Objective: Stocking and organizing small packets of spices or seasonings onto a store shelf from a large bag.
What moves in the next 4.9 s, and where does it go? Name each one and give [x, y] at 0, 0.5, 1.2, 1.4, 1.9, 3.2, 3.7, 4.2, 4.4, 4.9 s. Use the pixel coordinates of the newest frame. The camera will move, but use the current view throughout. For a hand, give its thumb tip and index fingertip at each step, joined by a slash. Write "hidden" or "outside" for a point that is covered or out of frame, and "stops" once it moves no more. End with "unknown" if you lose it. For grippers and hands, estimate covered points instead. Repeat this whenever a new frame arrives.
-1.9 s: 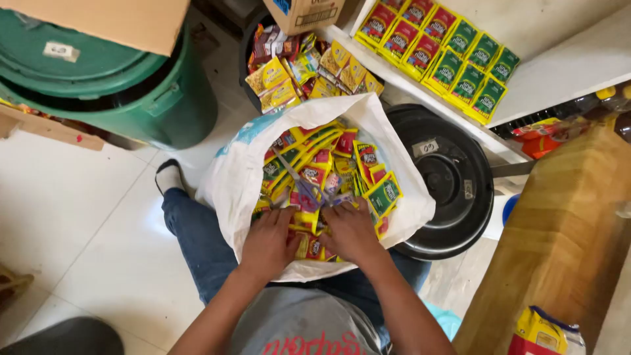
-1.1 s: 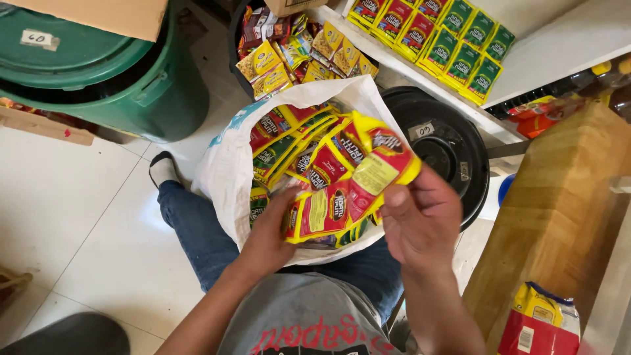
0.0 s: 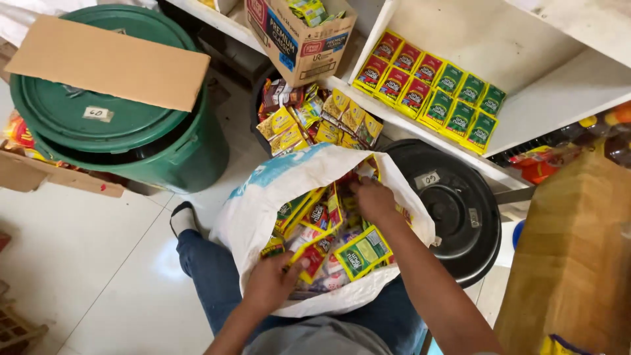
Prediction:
purple-handled scissors: hidden [359, 217] [400, 305] [397, 325] [379, 332] [362, 331] [361, 336] [356, 335] [354, 336] [359, 334]
strip of red and yellow sachets: [325, 212] [317, 204] [305, 218] [312, 217] [312, 221] stops
red soy sauce sachet: [309, 261] [286, 292] [284, 298] [288, 312] [291, 332] [289, 337] [287, 340] [284, 346] [284, 347] [296, 334]
left hand: [300, 263]/[293, 262] [301, 291]/[307, 258] [306, 292]/[313, 262] [311, 306]/[318, 270] [313, 329]/[320, 281] [311, 339]/[319, 281] [310, 341]/[319, 286] [306, 349]/[315, 295] [307, 350]/[316, 295] [316, 325]/[319, 281]
right hand: [358, 199]/[352, 188] [364, 231]/[371, 217] [411, 330]/[395, 305] outside/[395, 334] outside/[381, 347] outside/[356, 347] outside/[363, 351] outside/[359, 347] outside/[363, 351] outside/[359, 345]

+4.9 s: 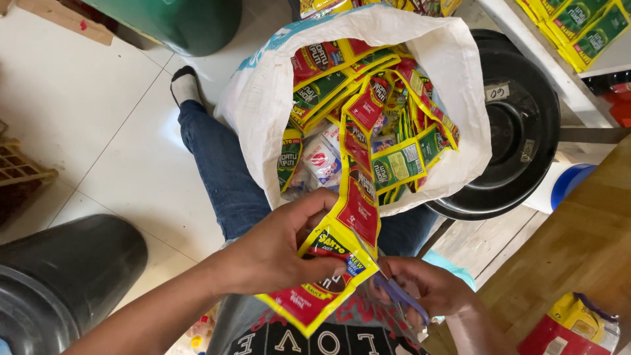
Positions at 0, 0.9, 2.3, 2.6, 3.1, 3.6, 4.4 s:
purple-handled scissors: [388, 287] [386, 295] [389, 291] [390, 286] [383, 285] [380, 282] [373, 279]
red soy sauce sachet: [318, 277] [306, 294] [315, 289] [314, 291] [312, 296] stops
left hand: [344, 273]/[355, 222] [337, 292]/[350, 234] [337, 299]/[351, 229] [347, 273]/[354, 227] [341, 277]/[351, 227] [340, 284]/[351, 227] [339, 288]/[352, 228]
right hand: [419, 320]/[376, 288] [406, 318]/[365, 290] [401, 310]/[351, 267] [406, 305]/[348, 263] [401, 307]/[346, 264] [400, 307]/[343, 263] [396, 305]/[349, 267]

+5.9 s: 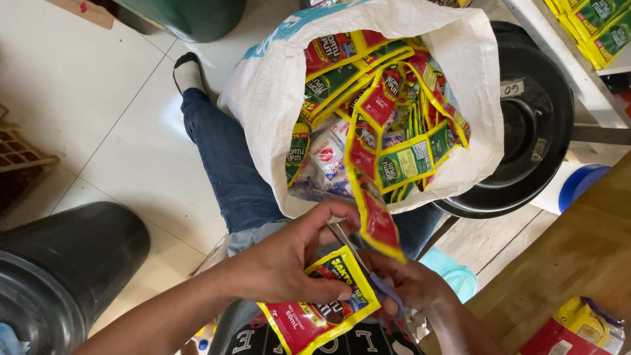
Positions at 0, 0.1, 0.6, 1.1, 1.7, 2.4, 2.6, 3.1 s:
purple-handled scissors: [373, 276] [376, 276] [381, 161] hidden hidden hidden hidden hidden
strip of red and yellow sachets: [365, 148] [446, 119] stops
red soy sauce sachet: [319, 303] [322, 303] [342, 179] [395, 169] [547, 51] outside outside hidden
left hand: [347, 294]/[365, 227] [348, 294]/[366, 222] [328, 160]/[344, 149] [369, 157]/[383, 128] [508, 48]/[488, 63] outside outside outside
right hand: [398, 302]/[352, 269] [396, 308]/[352, 277] [377, 184]/[394, 176] [396, 214]/[383, 192] [569, 67]/[561, 63] outside outside outside

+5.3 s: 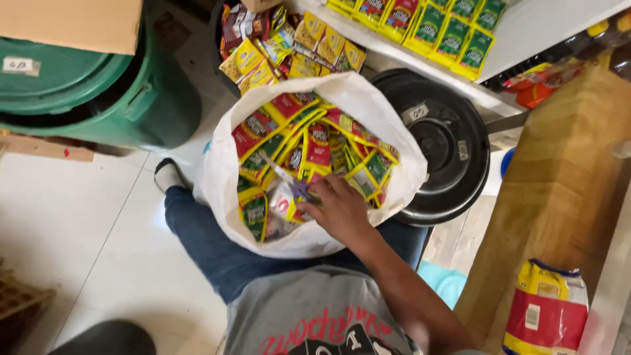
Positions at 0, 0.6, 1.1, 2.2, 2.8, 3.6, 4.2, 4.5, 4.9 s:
purple-handled scissors: [294, 184] [378, 194] [376, 210] [409, 297] [405, 298] [398, 297] stops
strip of red and yellow sachets: [317, 153] [314, 170] [306, 193] [318, 202] [330, 215] stops
red soy sauce sachet: hidden [317, 205] [287, 234] [312, 257] [320, 281] stops
left hand: outside [303, 212]/[300, 197] [272, 238]/[290, 223] [323, 268]/[315, 243] [335, 281]/[328, 246] stops
right hand: [301, 208]/[313, 190] [373, 209]/[368, 205] [373, 231]/[367, 225] [443, 309]/[414, 296] [434, 302]/[405, 306] [426, 301]/[405, 300] [426, 300]/[402, 300] [425, 300]/[401, 300] [418, 299]/[406, 302]

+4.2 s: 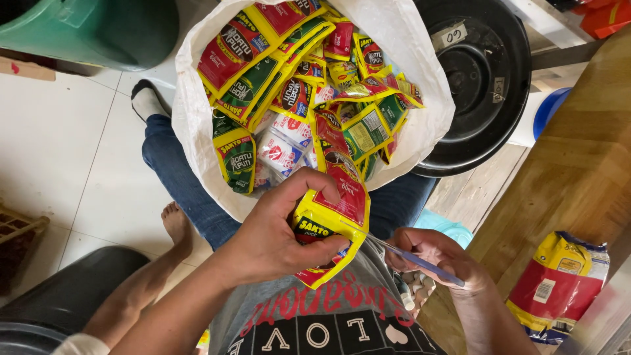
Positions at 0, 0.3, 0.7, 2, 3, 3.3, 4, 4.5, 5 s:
purple-handled scissors: [414, 259] [414, 260] [413, 259] [404, 259] [395, 257] [398, 256] [404, 254] [407, 247] [400, 246]
strip of red and yellow sachets: [340, 166] [340, 166] [340, 167] [339, 174] [334, 173] [341, 172] [354, 170] [366, 164] [362, 163]
red soy sauce sachet: [324, 245] [324, 245] [324, 246] [322, 247] [320, 253] [325, 251] [340, 246] [353, 235] [350, 236]
left hand: [342, 245]/[335, 204] [343, 244]/[335, 203] [344, 246]/[334, 205] [342, 251]/[336, 213] [339, 256]/[332, 212] [345, 252]/[335, 213] [357, 248]/[352, 204] [369, 242]/[366, 200] [367, 243]/[364, 196]
right hand: [449, 270]/[417, 263] [448, 270]/[416, 263] [439, 269]/[423, 267] [426, 267]/[412, 266] [423, 262]/[406, 265] [424, 264]/[409, 266] [425, 266]/[406, 262] [432, 260]/[407, 253] [424, 256]/[404, 254]

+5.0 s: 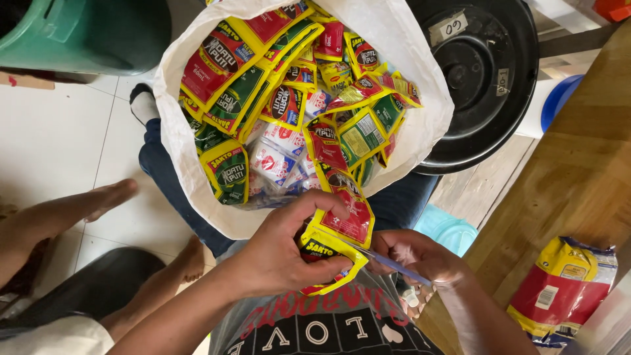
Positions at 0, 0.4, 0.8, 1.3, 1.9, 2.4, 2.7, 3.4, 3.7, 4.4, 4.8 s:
purple-handled scissors: [386, 261] [381, 261] [382, 259] [379, 258] [370, 257] [366, 256] [365, 255] [358, 254] [358, 253] [350, 253] [347, 254]
strip of red and yellow sachets: [340, 182] [338, 182] [337, 180] [329, 185] [320, 191] [322, 191] stops
red soy sauce sachet: [328, 259] [328, 261] [326, 261] [317, 267] [306, 275] [306, 275] [305, 278] stops
left hand: [346, 266]/[343, 218] [346, 267]/[342, 210] [345, 268]/[342, 208] [333, 271]/[330, 199] [318, 271]/[326, 214] [319, 275]/[327, 216] [317, 278]/[325, 216] stops
right hand: [410, 273]/[392, 268] [400, 276]/[389, 269] [409, 275]/[371, 260] [398, 278]/[375, 262] [387, 267]/[356, 248] [386, 275]/[357, 252] [381, 273]/[363, 254] [383, 278]/[341, 230] [379, 281]/[352, 252] [370, 284]/[346, 256] [359, 284]/[326, 251]

